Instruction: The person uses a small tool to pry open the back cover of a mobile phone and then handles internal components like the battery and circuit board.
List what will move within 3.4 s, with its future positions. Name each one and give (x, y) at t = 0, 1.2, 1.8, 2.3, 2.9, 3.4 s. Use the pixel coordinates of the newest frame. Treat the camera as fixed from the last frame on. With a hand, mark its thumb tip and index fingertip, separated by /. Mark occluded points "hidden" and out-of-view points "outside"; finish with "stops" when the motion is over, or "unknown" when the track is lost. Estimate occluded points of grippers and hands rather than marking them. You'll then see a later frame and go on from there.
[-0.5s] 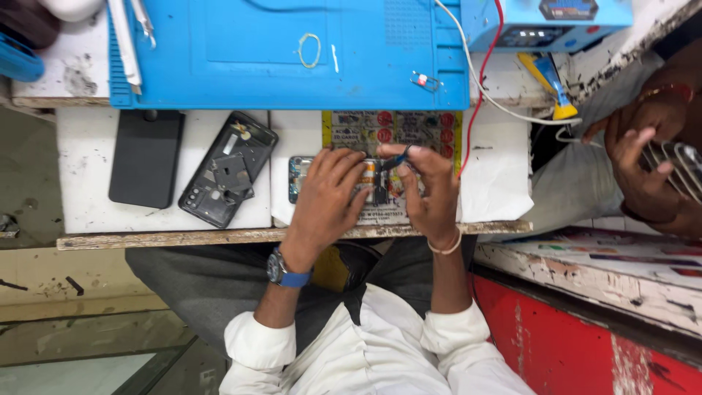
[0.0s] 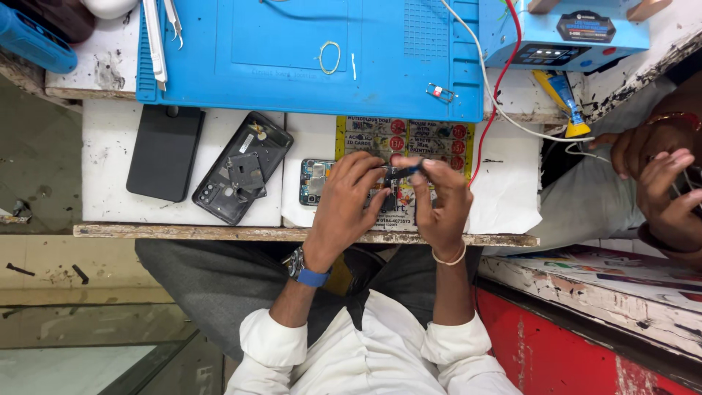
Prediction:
small blue screwdriver: (407, 171) (423, 164) (417, 164) (419, 167) stops
right hand: (404, 174)/(427, 161) (411, 171)/(450, 150) (406, 173)/(438, 152) (405, 175)/(440, 156) (406, 172)/(440, 152) (410, 174)/(455, 152)

